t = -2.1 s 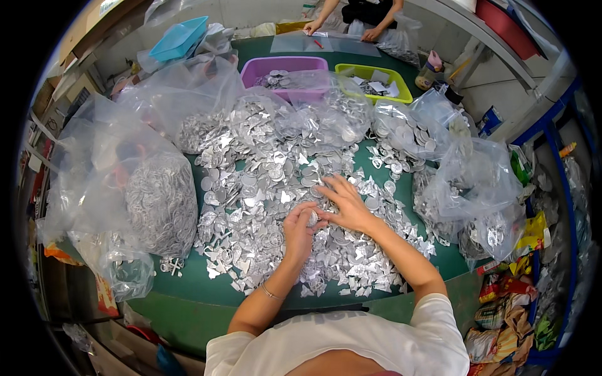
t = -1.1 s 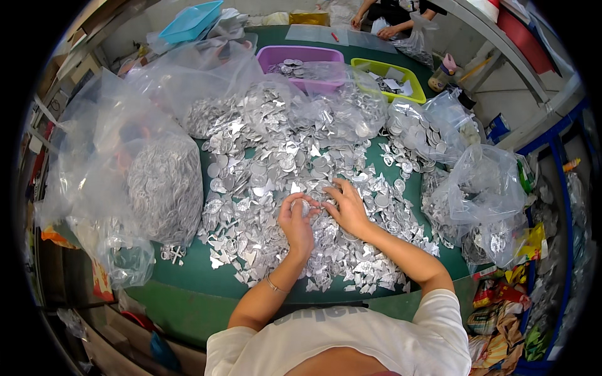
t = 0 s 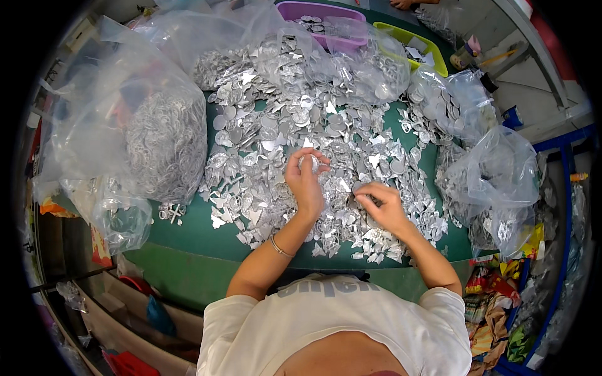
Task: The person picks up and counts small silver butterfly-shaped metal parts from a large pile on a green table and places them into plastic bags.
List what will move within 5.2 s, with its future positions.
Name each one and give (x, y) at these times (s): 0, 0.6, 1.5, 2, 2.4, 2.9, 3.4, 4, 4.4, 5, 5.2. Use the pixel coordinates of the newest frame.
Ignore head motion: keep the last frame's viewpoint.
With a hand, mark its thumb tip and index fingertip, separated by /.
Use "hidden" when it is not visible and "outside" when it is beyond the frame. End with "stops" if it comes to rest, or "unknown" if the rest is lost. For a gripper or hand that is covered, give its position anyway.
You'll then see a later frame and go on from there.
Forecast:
stack of round silver medallions: (309, 164) (312, 164) (305, 163) (311, 159) (321, 168) (324, 171) (333, 164) (329, 171) (318, 168) (326, 172) (323, 171)
left hand: (308, 155)/(312, 150) (310, 155)/(314, 147) (302, 156)/(301, 140) (302, 148)/(308, 137) (317, 152)/(325, 146) (321, 153)/(327, 147) (326, 152)/(337, 148) (329, 157)/(334, 151) (309, 146)/(320, 157) (334, 162)/(335, 147) (330, 162)/(331, 146)
right hand: (360, 199)/(358, 195) (360, 158)/(361, 154) (352, 159)/(348, 149) (343, 148)/(345, 144) (343, 153)/(339, 145) (336, 124)/(338, 119) (346, 143)/(347, 133) (344, 184)/(343, 161) (353, 207)/(355, 194) (363, 128)/(376, 119) (354, 138)/(359, 123)

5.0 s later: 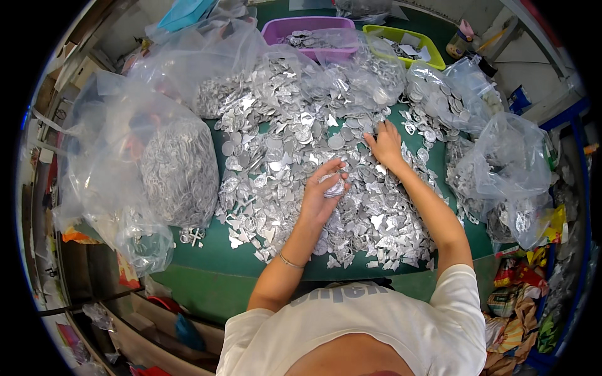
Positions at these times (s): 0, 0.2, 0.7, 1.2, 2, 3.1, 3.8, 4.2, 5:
stack of round silver medallions: (332, 185) (329, 184) (330, 183) (329, 183) (323, 181) (324, 167) (327, 212) (329, 219) (324, 223)
round silver medallion: hidden hidden hidden hidden hidden (367, 180) (349, 194) (351, 207) hidden
left hand: (338, 175)/(338, 160) (335, 176)/(334, 160) (336, 175)/(333, 159) (337, 176)/(334, 161) (327, 171)/(323, 158) (325, 174)/(326, 157) (327, 191)/(341, 188) (346, 212)/(349, 195) (325, 213)/(328, 201)
right hand: (367, 135)/(378, 125) (359, 147)/(362, 131) (339, 136)/(355, 115) (342, 136)/(354, 119) (359, 179)/(354, 171) (363, 189)/(366, 169) (365, 199)/(359, 192) (372, 202)/(370, 195) (339, 39)/(336, 37)

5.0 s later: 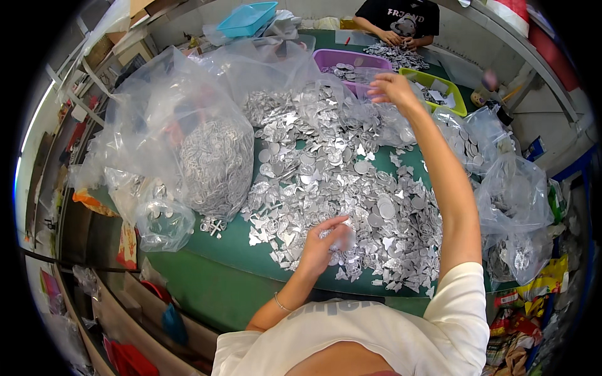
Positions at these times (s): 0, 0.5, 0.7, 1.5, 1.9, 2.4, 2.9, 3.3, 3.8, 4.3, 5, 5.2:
stack of round silver medallions: (340, 237) (336, 242) (345, 233) (342, 215) (358, 238) (357, 256) (345, 254) hidden hidden hidden hidden hidden
left hand: (343, 228)/(347, 218) (335, 225)/(339, 230) (352, 217)/(359, 216) (349, 200)/(357, 196) (366, 220)/(376, 217) (361, 237)/(370, 240) (350, 232)/(358, 236) (286, 237)/(289, 241) (171, 230)/(176, 235) (118, 156)/(118, 158) (121, 158)/(122, 157) (148, 188)/(150, 187)
right hand: (376, 79)/(374, 77) (399, 188)/(401, 182) (380, 179)/(383, 172) (382, 202)/(385, 192) (398, 214)/(397, 209) (379, 195)/(384, 193) (370, 223)/(371, 224) (337, 239)/(336, 239) (349, 263)/(346, 259) (361, 262)/(362, 249) (365, 254)/(370, 243) (360, 247)/(368, 233)

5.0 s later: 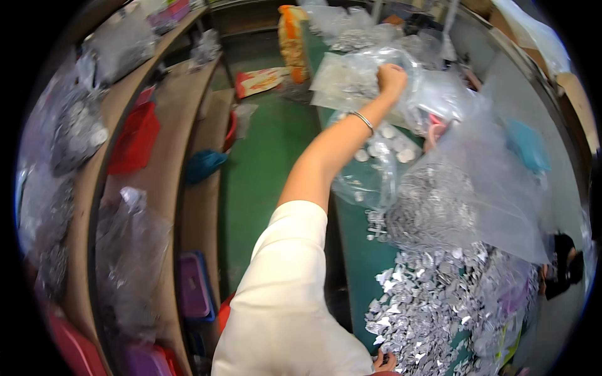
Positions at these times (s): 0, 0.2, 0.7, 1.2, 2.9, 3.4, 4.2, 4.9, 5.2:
stack of round silver medallions: hidden hidden (374, 329) hidden hidden (379, 359) (376, 370) (382, 369) (378, 374)
round silver medallion: hidden hidden hidden hidden (431, 366) (429, 362) (426, 356) (401, 371) hidden
left hand: (399, 72)/(399, 71) (408, 140)/(409, 144) (394, 318)/(389, 329) (396, 324)/(400, 323) (388, 321)/(391, 324) (396, 351)/(400, 354) (388, 369)/(396, 365) (401, 365)/(403, 365) (393, 371)/(399, 371)
right hand: (373, 352)/(382, 350) (385, 351)/(397, 351) (407, 350)/(426, 344) (374, 369)/(390, 362) (326, 375)/outside (417, 356)/(428, 352) (420, 355)/(428, 350) (410, 372)/(411, 366) (429, 364)/(439, 362)

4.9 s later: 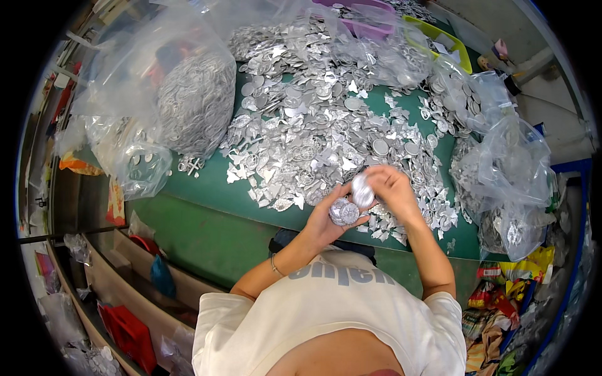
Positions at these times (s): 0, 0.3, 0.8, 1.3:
round silver medallion: (380, 147) (380, 147) (395, 147) (373, 197)
left hand: (347, 189)/(360, 182) (352, 201)/(363, 191) (352, 196)/(357, 198) (362, 191)/(373, 180)
right hand: (369, 180)/(364, 175) (381, 149)/(388, 135) (399, 164)/(395, 149) (381, 194)/(381, 193)

